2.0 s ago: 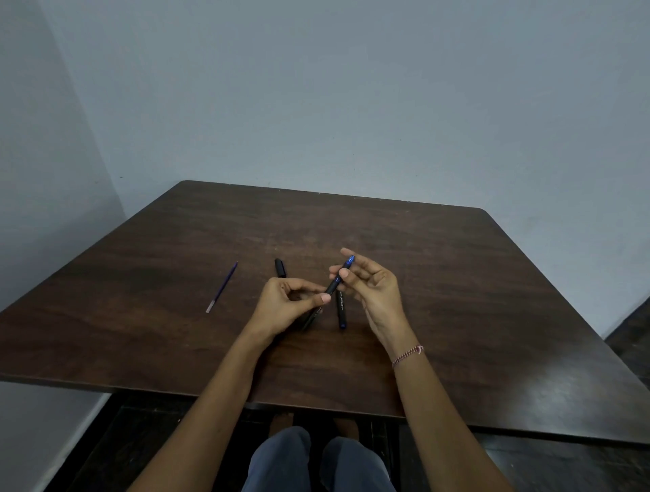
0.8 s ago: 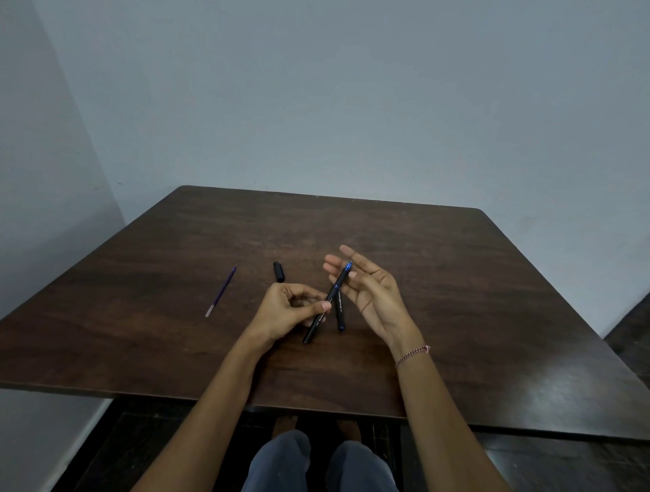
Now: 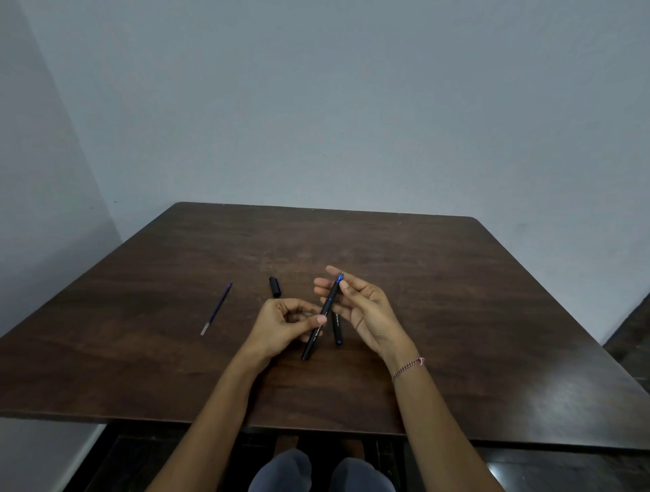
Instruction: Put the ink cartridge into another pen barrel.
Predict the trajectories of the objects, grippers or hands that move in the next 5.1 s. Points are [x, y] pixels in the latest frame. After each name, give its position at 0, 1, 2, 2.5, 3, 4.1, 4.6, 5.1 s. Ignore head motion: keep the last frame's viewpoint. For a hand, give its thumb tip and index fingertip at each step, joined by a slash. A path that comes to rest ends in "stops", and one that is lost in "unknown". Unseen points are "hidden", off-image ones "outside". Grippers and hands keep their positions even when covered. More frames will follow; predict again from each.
black pen: [322, 318] [324, 321] [322, 316] [323, 318] [312, 299] [277, 282] [300, 295] [309, 301]
black pen cap: [274, 287] [274, 287] [274, 287] [274, 287] [274, 287] hidden [329, 262] [345, 268]
left hand: [324, 320]/[324, 313] [329, 323]/[326, 317] [324, 318]/[323, 310] [326, 320]/[324, 312] [312, 305]/[311, 298] [278, 284]/[274, 281] [302, 294]/[299, 291] [311, 304]/[309, 298]
right hand: [340, 282]/[328, 269] [343, 282]/[339, 282] [340, 285]/[331, 270] [332, 293]/[333, 281] [340, 275]/[346, 259] [287, 278]/[282, 275] [327, 264]/[332, 247] [341, 268]/[356, 253]

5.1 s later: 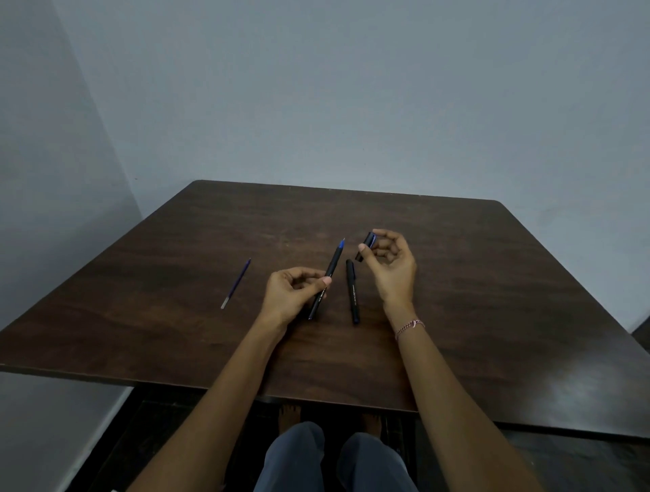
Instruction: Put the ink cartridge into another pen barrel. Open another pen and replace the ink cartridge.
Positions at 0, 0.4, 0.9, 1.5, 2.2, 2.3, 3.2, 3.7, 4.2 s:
black pen: [327, 279] [335, 288] [329, 280] [339, 273] [379, 276] [396, 278] [498, 297] stops
black pen cap: [366, 246] [376, 241] [343, 247] [355, 241] [388, 247] [403, 249] [486, 279] stops
left hand: [329, 282]/[327, 277] [337, 291]/[335, 285] [329, 281]/[328, 278] [333, 292]/[331, 283] [372, 325]/[372, 281] [389, 324]/[386, 281] [519, 328]/[501, 309] [505, 315]/[492, 295] [365, 259]/[358, 251]
right hand: [360, 247]/[376, 233] [370, 240]/[386, 232] [330, 264]/[344, 229] [338, 260]/[358, 224] [376, 262]/[388, 234] [390, 262]/[399, 237] [480, 273]/[481, 269] [482, 262]/[484, 267] [401, 259]/[401, 256]

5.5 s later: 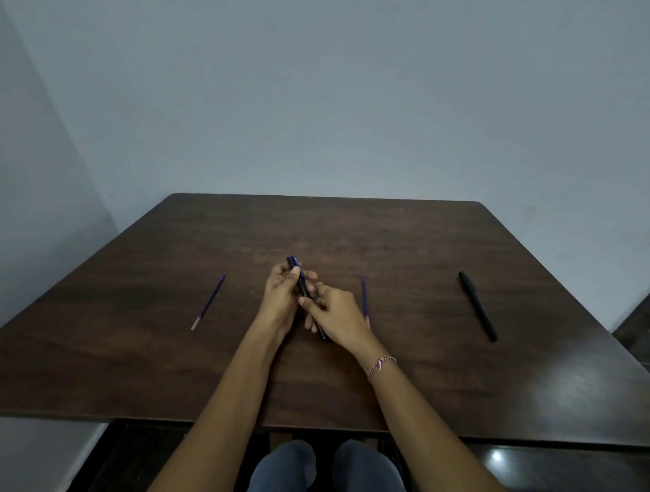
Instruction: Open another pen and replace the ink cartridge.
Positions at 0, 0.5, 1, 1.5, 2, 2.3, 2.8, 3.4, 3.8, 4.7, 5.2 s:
black pen barrel: [308, 299] [301, 302] [295, 299] [304, 302] [318, 297] [316, 295] [307, 311] [307, 304] stops
black pen cap: [295, 266] [286, 263] [273, 258] [257, 262] [283, 275] hidden hidden hidden hidden hidden hidden
blue pen tip section: hidden hidden hidden [281, 276] [301, 261] [301, 257] [293, 260] [283, 266] [296, 259] stops
left hand: [296, 269]/[300, 268] [291, 262]/[291, 259] [277, 257]/[275, 255] [260, 259]/[256, 258] [284, 277]/[270, 264] [279, 270]/[266, 260] [287, 261]/[299, 249] [294, 263]/[283, 263] [295, 268]/[298, 250] [288, 258]/[300, 252] [295, 266]/[294, 261]
right hand: [300, 298]/[301, 301] [295, 298]/[296, 303] [291, 297]/[287, 299] [298, 293]/[292, 294] [307, 286]/[306, 289] [307, 287]/[305, 283] [296, 292]/[291, 290] [295, 300]/[299, 295] [299, 295]/[305, 291] [296, 295]/[302, 291] [295, 297]/[299, 293]

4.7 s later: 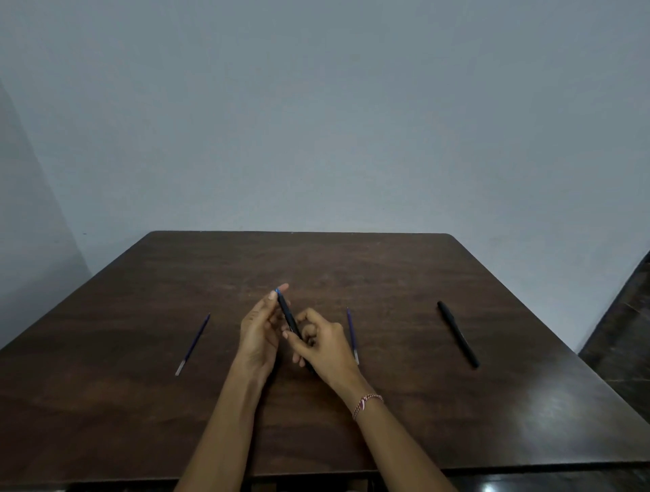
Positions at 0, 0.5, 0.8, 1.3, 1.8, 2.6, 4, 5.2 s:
blue pen tip section: [280, 296] [281, 298] [281, 298] [279, 298] [284, 295] [282, 295] [243, 297] hidden
dark thin ink cartridge: hidden hidden hidden hidden hidden hidden [270, 313] [290, 298]
left hand: [276, 295]/[287, 288] [283, 303]/[283, 298] [275, 299]/[281, 285] [286, 304]/[286, 286] [284, 304]/[287, 293] [283, 302]/[283, 292] [249, 303]/[239, 298] [276, 296]/[279, 294]
right hand: [285, 332]/[291, 328] [284, 335]/[289, 330] [285, 333]/[289, 327] [285, 336]/[289, 330] [286, 333]/[289, 329] [284, 336]/[289, 332] [280, 341]/[279, 323] [288, 328]/[297, 300]

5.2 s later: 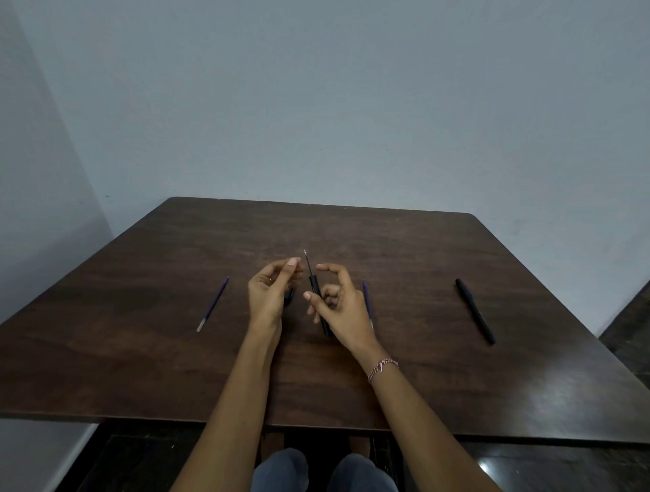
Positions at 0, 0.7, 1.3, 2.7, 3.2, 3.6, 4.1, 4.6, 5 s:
black pen barrel: [320, 305] [318, 309] [316, 311] [318, 310] [319, 307] [319, 306] [320, 302] [323, 293] [316, 291]
dark thin ink cartridge: [309, 265] [302, 264] [294, 268] [201, 281] [198, 301] stops
left hand: [295, 262]/[298, 261] [303, 269]/[301, 267] [290, 264]/[288, 263] [213, 259]/[209, 262] [212, 282]/[201, 285] [212, 267]/[202, 273] [296, 277]/[296, 277] [319, 294]/[321, 283] [322, 298]/[319, 285]
right hand: [306, 294]/[316, 267] [302, 298]/[311, 275] [301, 299]/[309, 285] [303, 296]/[312, 293] [305, 292]/[316, 293] [305, 291]/[316, 291] [311, 287]/[320, 286] [320, 282]/[328, 281] [331, 274]/[329, 271]

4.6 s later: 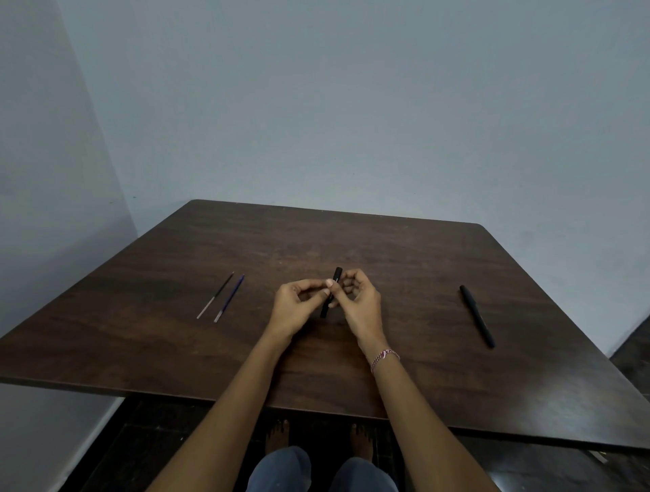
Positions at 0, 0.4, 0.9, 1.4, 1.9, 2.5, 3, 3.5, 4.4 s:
blue ink cartridge: [373, 301] [373, 301] [373, 301] [366, 309] [381, 284] [390, 269] [379, 271] [361, 270] [361, 278]
left hand: [327, 293]/[330, 283] [330, 296]/[328, 284] [330, 295]/[326, 285] [331, 299]/[327, 286] [333, 303]/[332, 290] [338, 310]/[338, 296] [338, 308]/[336, 295] stops
right hand: [329, 281]/[336, 281] [339, 275]/[338, 271] [370, 293]/[375, 293] [362, 298]/[370, 293] [379, 277]/[378, 269] [391, 264]/[398, 256] [375, 268]/[382, 261] [350, 277]/[348, 274] [356, 271]/[358, 279]

